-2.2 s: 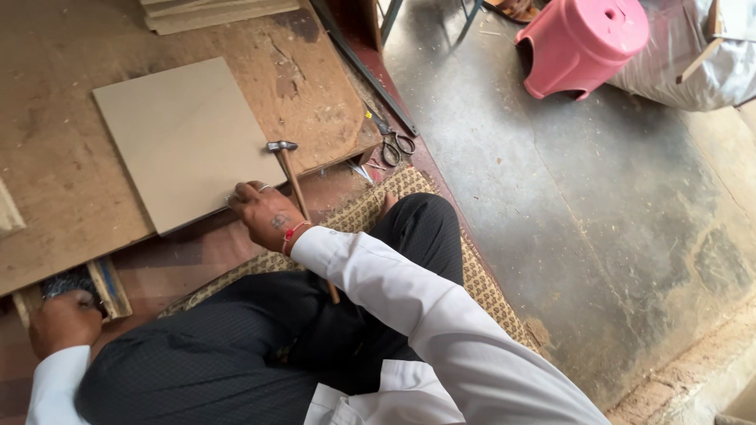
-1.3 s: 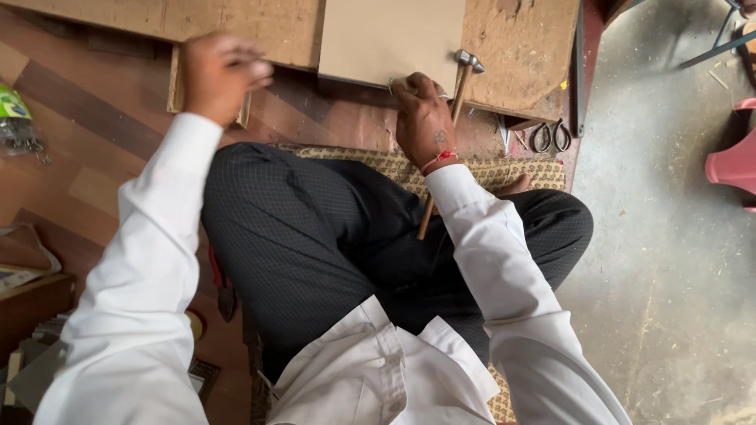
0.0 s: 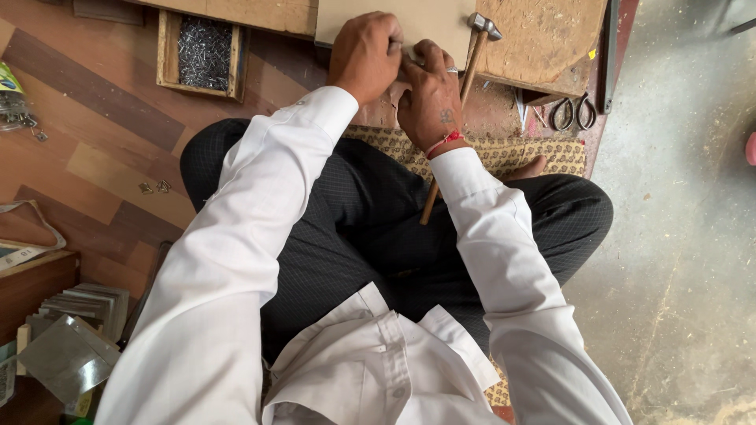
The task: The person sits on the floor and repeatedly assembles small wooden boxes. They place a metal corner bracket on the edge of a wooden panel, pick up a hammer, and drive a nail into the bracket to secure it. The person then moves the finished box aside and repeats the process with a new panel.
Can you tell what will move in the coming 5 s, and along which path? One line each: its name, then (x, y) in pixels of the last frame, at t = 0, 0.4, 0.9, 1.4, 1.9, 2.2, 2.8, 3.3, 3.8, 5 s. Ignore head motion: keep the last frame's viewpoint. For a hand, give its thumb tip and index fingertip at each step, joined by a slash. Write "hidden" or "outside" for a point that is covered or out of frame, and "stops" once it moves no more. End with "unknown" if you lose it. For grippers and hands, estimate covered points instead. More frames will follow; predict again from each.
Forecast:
small hammer with wooden handle: (462, 104) (462, 104) (462, 104) (462, 104) (462, 104) (462, 104) (430, 119) (433, 122) (432, 120) (456, 105)
left hand: (391, 40)/(392, 43) (386, 31)/(389, 31) (386, 43)/(391, 43) (395, 44)/(395, 46) (390, 44)/(393, 50) (395, 43)/(395, 49) (395, 43)/(398, 46) (400, 46)/(398, 46) (396, 42)/(400, 46) (406, 54)/(403, 23)
right hand: (416, 95)/(401, 55) (416, 98)/(401, 54) (416, 99)/(400, 54) (412, 101)/(404, 51) (412, 103)/(399, 50) (409, 100)/(416, 47) (437, 166)/(445, 129) (435, 160)/(443, 126) (436, 155)/(442, 122) (458, 151)/(471, 120)

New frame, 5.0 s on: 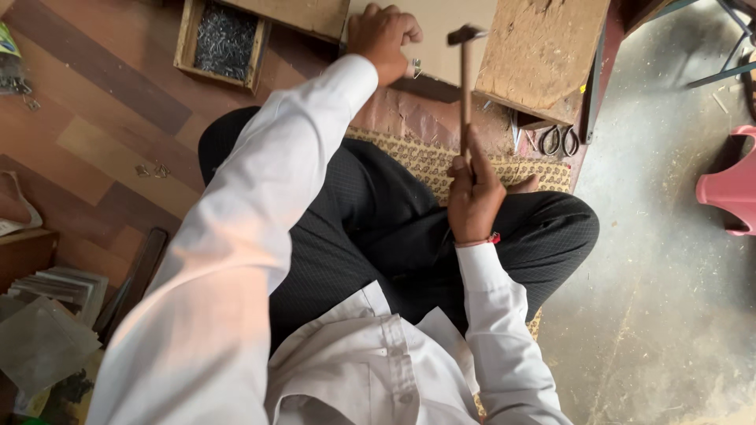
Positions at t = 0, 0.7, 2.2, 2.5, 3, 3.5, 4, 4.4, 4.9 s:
small hammer with wooden handle: (465, 118) (438, 124) (458, 141) (457, 141) (459, 142) (458, 142) (459, 143) (462, 140) (464, 139)
left hand: (416, 67)/(416, 38) (413, 78)/(416, 41) (408, 74)/(407, 45) (368, 39)/(365, 12) (226, 61)/(229, 50) (220, 56)/(231, 55) (226, 45)/(220, 46) (226, 22)/(226, 16) (402, 41)/(403, 46)
right hand: (462, 162)/(477, 133) (434, 158)/(447, 129) (452, 156)/(451, 140) (450, 155)/(444, 148) (450, 155)/(445, 148) (449, 154)/(443, 148) (451, 154)/(444, 150) stops

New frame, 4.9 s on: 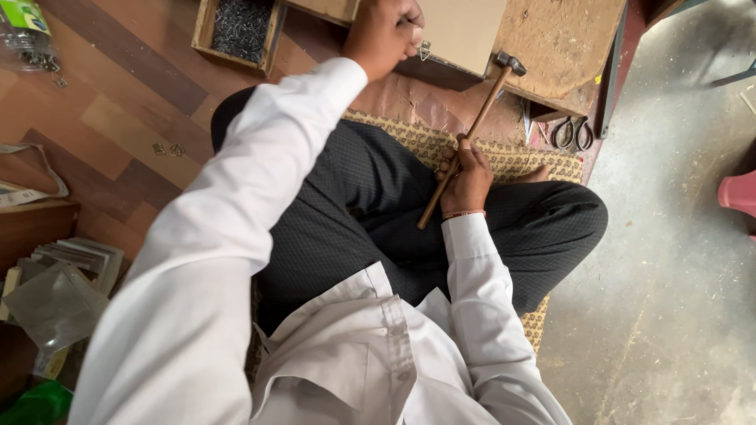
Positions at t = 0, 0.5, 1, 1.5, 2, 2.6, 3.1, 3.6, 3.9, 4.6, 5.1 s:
small hammer with wooden handle: (475, 128) (470, 130) (472, 133) (452, 115) (461, 106) (475, 104) (486, 104) (452, 114) (470, 128) (463, 118) (460, 118)
tan hardboard panel with hanger: (439, 12) (439, 12) (439, 12) (439, 12) (439, 12) (439, 12) (439, 12) (439, 12) (439, 12) (425, 26) (422, 17)
left hand: (415, 26)/(416, 32) (418, 36)/(422, 40) (423, 42)/(423, 45) (425, 38)/(425, 43) (424, 42)/(426, 46) (427, 38)/(427, 38) (418, 30)/(427, 26) (418, 35)/(423, 35) (408, 47)/(421, 45) (412, 41)/(410, 55) (413, 42)/(408, 60)
right hand: (466, 141)/(458, 135) (463, 144)/(454, 136) (463, 149)/(456, 139) (450, 157)/(464, 128) (454, 150)/(468, 123) (464, 159)/(481, 132) (470, 156)/(488, 131) (453, 157)/(463, 127) (459, 169)/(475, 140) (453, 165)/(462, 138) (457, 169)/(468, 136)

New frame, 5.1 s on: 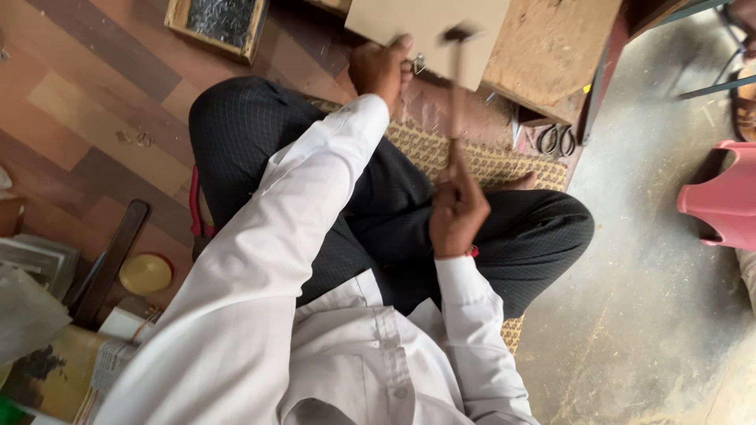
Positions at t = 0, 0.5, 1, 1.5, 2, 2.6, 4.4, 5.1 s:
small hammer with wooden handle: (456, 123) (441, 126) (487, 128) (464, 145) (472, 144) (488, 129) (496, 101) (476, 128)
tan hardboard panel with hanger: (432, 18) (434, 10) (431, 12) outside (471, 16) (455, 17) hidden outside
left hand: (408, 37)/(402, 56) (406, 41)/(400, 59) (404, 40)/(402, 56) (413, 27)/(406, 14) (425, 84)/(431, 73) (417, 36)/(420, 15) unknown
right hand: (450, 174)/(464, 142) (442, 173)/(450, 145) (468, 167)/(486, 142) (450, 152)/(465, 132) (461, 159)/(474, 138) (467, 160)/(493, 136) (475, 159)/(489, 135) (461, 139)/(474, 124)

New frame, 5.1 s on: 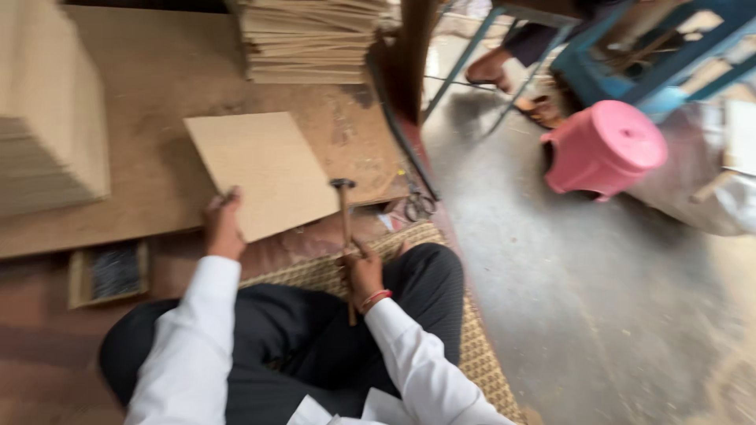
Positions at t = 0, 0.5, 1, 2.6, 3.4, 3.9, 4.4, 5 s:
small hammer with wooden handle: (346, 240) (342, 244) (342, 244) (344, 245) (351, 189) hidden hidden hidden
tan hardboard panel with hanger: (266, 171) (274, 92) outside outside outside outside outside hidden
plain tan hardboard panel: (14, 53) (14, 53) (14, 53) hidden hidden (378, 130) (326, 164) (275, 167)
left hand: (238, 186)/(239, 190) (272, 128)/(258, 110) outside unknown
right hand: (345, 252)/(350, 235) (395, 194)/(397, 180) (375, 193)/(370, 187) (338, 280)/(342, 265) (355, 197)/(371, 186) (458, 197)/(432, 185) (412, 194)/(400, 195) (373, 214)/(367, 207)

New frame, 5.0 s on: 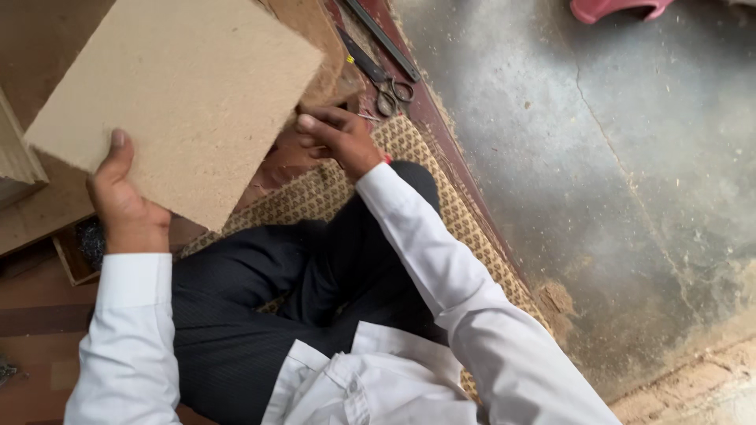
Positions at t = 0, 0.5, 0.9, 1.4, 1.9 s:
plain tan hardboard panel: (180, 97) (120, 120) (175, 100) (168, 113) (150, 149)
left hand: (124, 134)/(126, 122) (101, 168)/(101, 149) (157, 127)/(165, 116) (212, 127)/(234, 135) (278, 201)/(273, 192)
right hand: (317, 120)/(314, 113) (385, 79)/(388, 73) (358, 100)/(356, 96) (372, 82)/(370, 79) (389, 72)/(385, 75)

